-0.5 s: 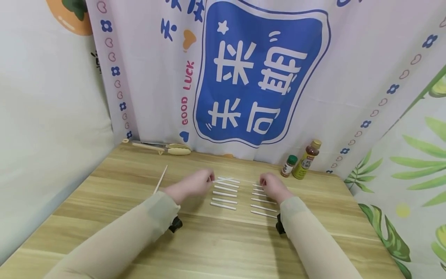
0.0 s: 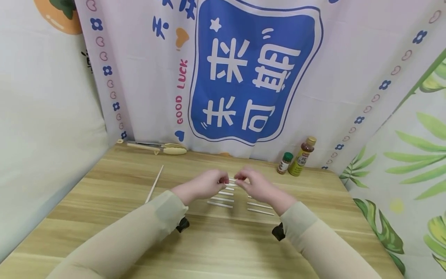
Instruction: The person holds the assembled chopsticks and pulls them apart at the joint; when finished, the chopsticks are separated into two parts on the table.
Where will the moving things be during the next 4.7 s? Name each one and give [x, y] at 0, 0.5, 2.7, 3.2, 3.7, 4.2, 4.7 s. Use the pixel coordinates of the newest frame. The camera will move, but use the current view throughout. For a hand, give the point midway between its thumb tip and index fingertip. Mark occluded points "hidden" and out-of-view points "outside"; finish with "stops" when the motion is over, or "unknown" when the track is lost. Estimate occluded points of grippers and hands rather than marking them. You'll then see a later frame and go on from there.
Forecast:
white chopstick handle half: [219, 184] [219, 186] [183, 172] [217, 202] [216, 209] stops
white chopstick tip half: [241, 184] [243, 187] [291, 177] [258, 204] [260, 217] [260, 217] [257, 217]
left hand: [221, 185] [226, 188] [191, 176] [211, 204] [213, 208] [212, 207] [169, 183]
right hand: [230, 180] [228, 189] [274, 177] [254, 205] [252, 216] stops

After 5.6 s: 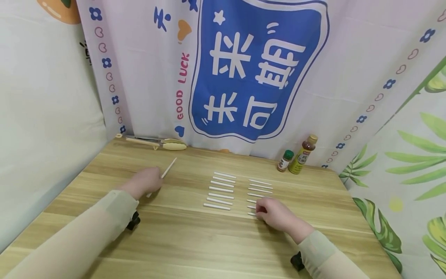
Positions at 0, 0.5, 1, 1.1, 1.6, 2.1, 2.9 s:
white chopstick handle half: [155, 187] [202, 183] [221, 192] [221, 193] [224, 197] [179, 171] hidden
white chopstick tip half: [169, 167] [226, 182] [245, 194] [245, 195] [248, 200] [305, 182] hidden
left hand: [156, 181] [208, 182] [224, 193] [225, 195] [226, 199] [186, 172] unknown
right hand: [250, 213] [233, 190] [231, 194] [230, 195] [232, 199] [285, 180] unknown

